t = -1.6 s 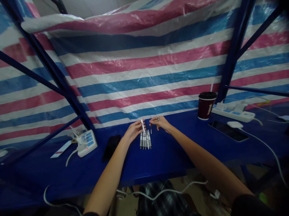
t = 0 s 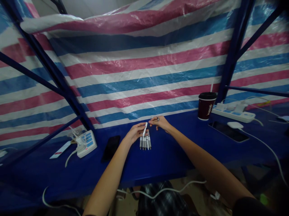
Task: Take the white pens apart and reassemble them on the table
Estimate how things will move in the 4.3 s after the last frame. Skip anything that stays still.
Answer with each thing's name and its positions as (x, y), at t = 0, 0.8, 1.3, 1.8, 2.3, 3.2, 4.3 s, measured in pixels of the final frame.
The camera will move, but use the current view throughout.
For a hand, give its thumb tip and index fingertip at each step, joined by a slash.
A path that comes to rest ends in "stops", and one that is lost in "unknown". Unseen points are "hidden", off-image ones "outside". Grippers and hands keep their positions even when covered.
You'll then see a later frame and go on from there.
right hand: (148, 122)/(150, 123) (147, 123)/(148, 124) (155, 114)/(154, 114) (155, 113)/(154, 113) (149, 122)/(148, 120) (148, 128)/(149, 126) (148, 127)/(150, 129)

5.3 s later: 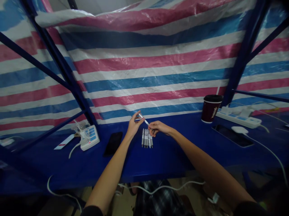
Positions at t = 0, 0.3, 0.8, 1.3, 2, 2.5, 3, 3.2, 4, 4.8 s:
white pen with grey grip: (145, 121) (145, 122) (141, 137) stops
white pen with grey grip: (152, 140) (152, 140) (152, 137) (159, 134) (152, 124) (150, 123) (148, 122) (148, 122) (149, 123) (146, 124)
left hand: (145, 119)/(142, 112) (144, 119)/(139, 111) (144, 129)/(141, 124) (142, 125)/(141, 124) (150, 125)/(153, 123) (148, 123)/(149, 126) (147, 124)/(148, 123) stops
right hand: (148, 127)/(150, 131) (147, 123)/(148, 131) (153, 136)/(158, 136) (154, 132)/(160, 133) (152, 121)/(156, 128) (151, 122)/(152, 125) (152, 121)/(152, 118) (153, 121)/(152, 117) (152, 121)/(153, 121) (162, 108)/(163, 110)

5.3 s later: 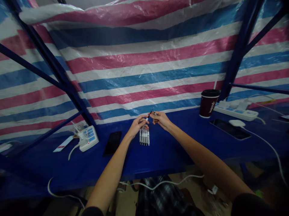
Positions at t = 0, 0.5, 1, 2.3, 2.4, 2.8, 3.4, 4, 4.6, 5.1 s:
right hand: (150, 115)/(150, 115) (154, 111)/(156, 112) (149, 121)/(150, 121) (149, 119)/(150, 120) (149, 120)/(150, 120) (148, 120)/(150, 120) (148, 120)/(150, 121) (152, 113)/(153, 114) (153, 112)/(151, 114) (158, 107)/(156, 107)

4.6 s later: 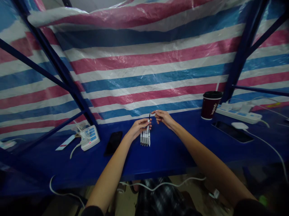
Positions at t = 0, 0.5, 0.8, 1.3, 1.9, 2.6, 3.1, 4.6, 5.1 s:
white pen with grey grip: (148, 127) (147, 127) (146, 128) (148, 126) (149, 124) (149, 126) (145, 122) (141, 124) (138, 137)
left hand: (150, 124)/(151, 120) (151, 125)/(152, 122) (151, 125)/(152, 123) (151, 125)/(152, 119) (151, 126)/(151, 119) (151, 126)/(150, 122) (146, 120)/(142, 110) (142, 119)/(136, 109) (141, 131)/(141, 121)
right hand: (154, 113)/(152, 115) (159, 108)/(157, 108) (157, 110)/(155, 110) (151, 119)/(154, 118) (151, 124)/(152, 124) (151, 125)/(153, 127) (147, 125)/(149, 128) (145, 122)/(146, 129) (149, 131)/(154, 134)

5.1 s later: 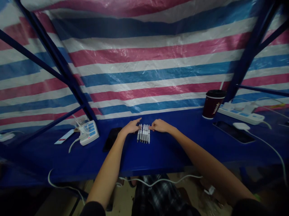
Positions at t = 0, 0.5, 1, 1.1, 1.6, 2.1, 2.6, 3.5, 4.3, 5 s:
white pen with grey grip: (149, 134) (152, 135) (156, 135) (158, 134) (161, 131) (154, 117) (151, 118) (150, 120) (150, 119) (149, 117)
left hand: (141, 128)/(141, 118) (144, 129)/(143, 122) (144, 129)/(144, 120) (144, 129)/(145, 120) (143, 122)/(142, 119) (151, 119)/(153, 116) (148, 120)/(150, 116) (149, 122)/(150, 118) (148, 121)/(149, 118) (145, 116)/(146, 121)
right hand: (149, 128)/(154, 132) (149, 128)/(154, 131) (154, 130)/(157, 131) (155, 129)/(159, 131) (157, 128)/(162, 129) (156, 118)/(155, 116) (155, 113)/(154, 120) (155, 117)/(154, 119) (154, 116)/(156, 122) (154, 117)/(154, 116)

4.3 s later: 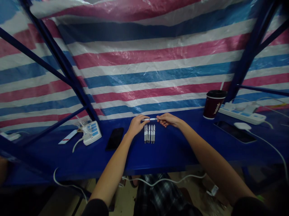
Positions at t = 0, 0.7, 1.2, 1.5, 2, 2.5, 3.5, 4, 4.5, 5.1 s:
white pen with grey grip: (151, 119) (150, 117) (150, 117) (150, 117) (150, 117) (150, 117) (147, 120) stops
left hand: (149, 121)/(150, 118) (147, 116)/(148, 121) (147, 117)/(147, 120) (146, 117)/(146, 120) (146, 117)/(146, 120) (146, 117)/(145, 123) (149, 120)/(151, 121) (149, 118)/(150, 119) (151, 117)/(153, 119) (148, 119)/(149, 114)
right hand: (155, 117)/(157, 122) (155, 117)/(155, 116) (156, 115)/(156, 115) (157, 111)/(156, 113) (157, 112)/(156, 113) (159, 116)/(159, 113) (157, 118)/(155, 116) (157, 114)/(156, 112) (152, 114)/(152, 115) (154, 114)/(155, 116)

